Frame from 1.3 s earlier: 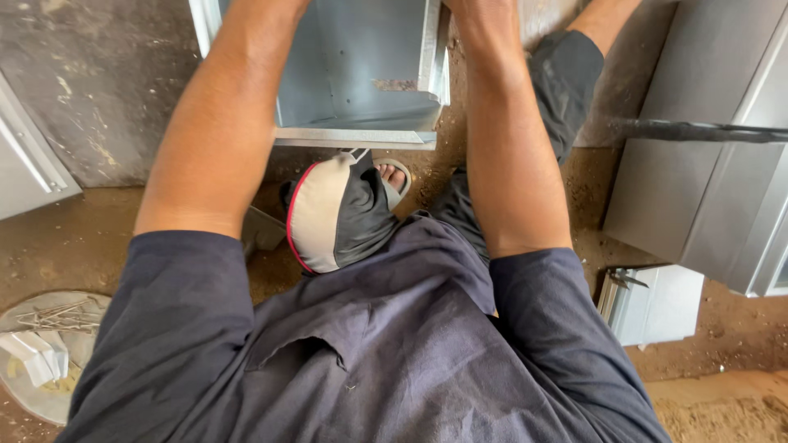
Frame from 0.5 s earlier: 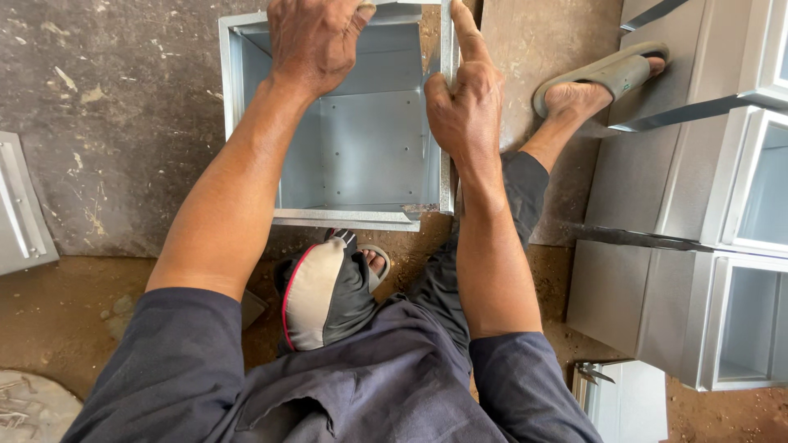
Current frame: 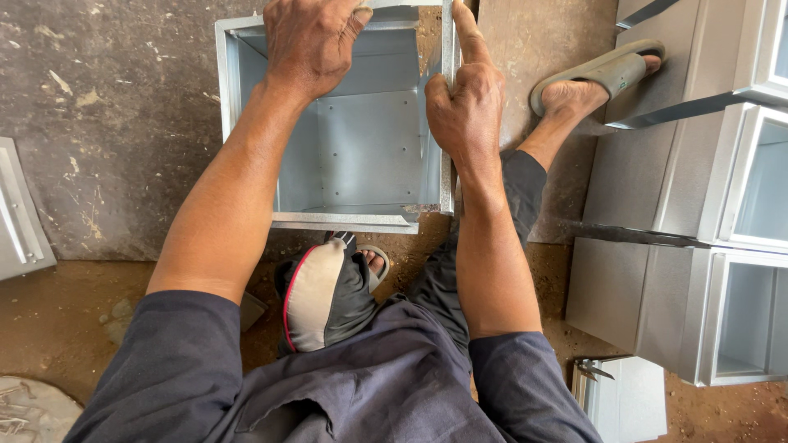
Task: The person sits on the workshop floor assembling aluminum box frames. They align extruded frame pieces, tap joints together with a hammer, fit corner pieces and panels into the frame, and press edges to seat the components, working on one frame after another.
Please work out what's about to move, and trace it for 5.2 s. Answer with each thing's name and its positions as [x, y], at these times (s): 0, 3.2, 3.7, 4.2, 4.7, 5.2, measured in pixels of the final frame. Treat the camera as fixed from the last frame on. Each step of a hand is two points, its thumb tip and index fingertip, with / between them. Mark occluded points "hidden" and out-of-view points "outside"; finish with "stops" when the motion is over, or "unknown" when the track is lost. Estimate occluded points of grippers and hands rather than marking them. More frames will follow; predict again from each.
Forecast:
open sheet-metal box with framed rim: [340, 123] [342, 120] [337, 119] [332, 132] [314, 97] [334, 150]
right hand: [447, 86]/[445, 83] [431, 79]/[456, 31] [420, 78]/[437, 36] [406, 146]/[427, 89] [385, 175]/[388, 182] [412, 187]/[421, 187]

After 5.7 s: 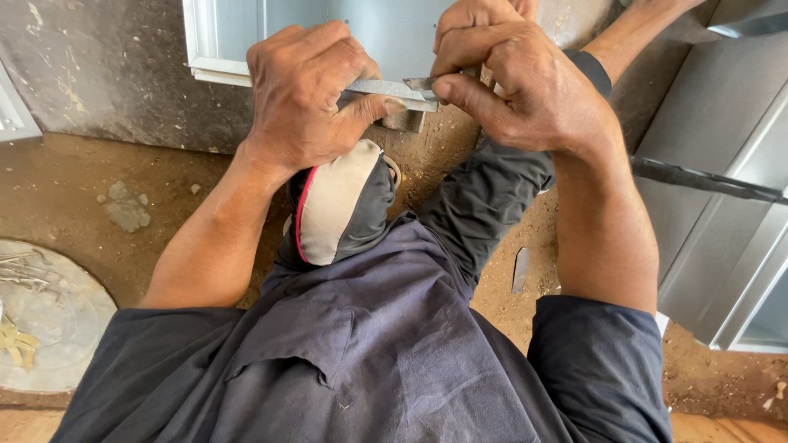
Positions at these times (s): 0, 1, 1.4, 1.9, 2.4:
left hand: [399, 113]/[358, 88] [407, 108]/[358, 82] [400, 105]/[356, 80] [403, 101]/[362, 78] [402, 98]/[365, 73]
right hand: [431, 93]/[470, 99] [443, 94]/[472, 93] [441, 96]/[450, 90] unknown

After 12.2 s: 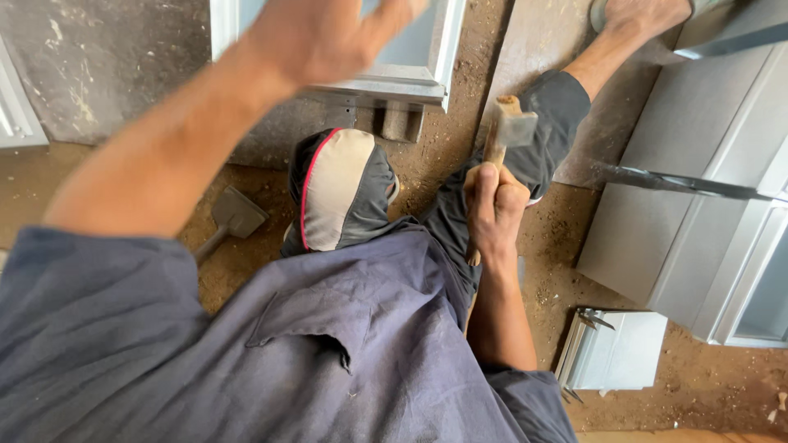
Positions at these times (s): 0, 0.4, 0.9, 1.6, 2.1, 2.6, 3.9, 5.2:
open sheet-metal box with framed rim: [369, 49] [345, 42] [349, 33] [364, 23] [373, 7] [367, 13] [349, 20] [366, 27]
wooden-handled hammer: [496, 154] [490, 156] [483, 141] [511, 164] [480, 154] [476, 150] [499, 138] [429, 130]
left hand: [408, 21]/[389, 23] [425, 86]/[408, 70] [421, 91]/[409, 76] [435, 97]/[415, 77] [437, 94]/[408, 79] [431, 93]/[402, 76] [430, 96]/[397, 72] [403, 108]/[367, 71]
right hand: [490, 162]/[471, 184] [472, 165]/[456, 164] [481, 160]/[454, 155] [511, 162]/[488, 175] [483, 163]/[463, 192] [480, 157]/[465, 188] [496, 143]/[485, 178] [427, 139]/[430, 132]

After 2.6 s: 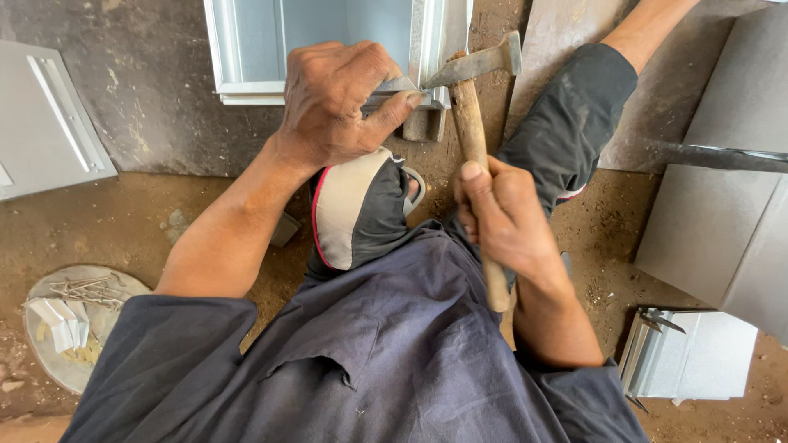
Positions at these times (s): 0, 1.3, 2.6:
open sheet-metal box with framed rim: [339, 27] [323, 37] [346, 39]
wooden-handled hammer: [475, 154] [500, 138] [434, 133]
left hand: [420, 98]/[384, 86] [419, 102]/[380, 82] [396, 116]/[352, 83]
right hand: [478, 162]/[468, 195] [496, 144]/[490, 182] [432, 143]/[436, 134]

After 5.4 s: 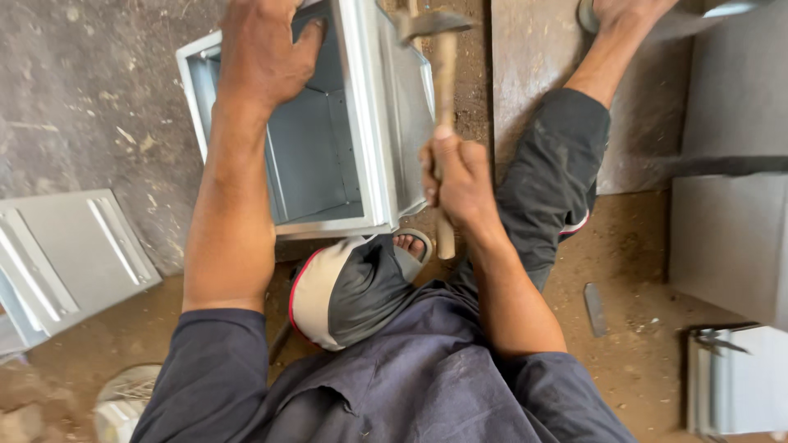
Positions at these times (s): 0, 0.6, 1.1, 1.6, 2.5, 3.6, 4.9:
open sheet-metal box with framed rim: hidden [336, 124] [345, 119] [346, 119] [354, 114] [332, 128] [325, 129]
wooden-handled hammer: [445, 111] [418, 116] [424, 113] [424, 90] [433, 75] [478, 108] [428, 75]
right hand: [446, 125]/[430, 165] [420, 132]/[422, 179] [424, 133]/[421, 176] [421, 95]/[413, 133] [435, 66]/[427, 115] [456, 133]/[464, 152] [382, 46]/[395, 35]

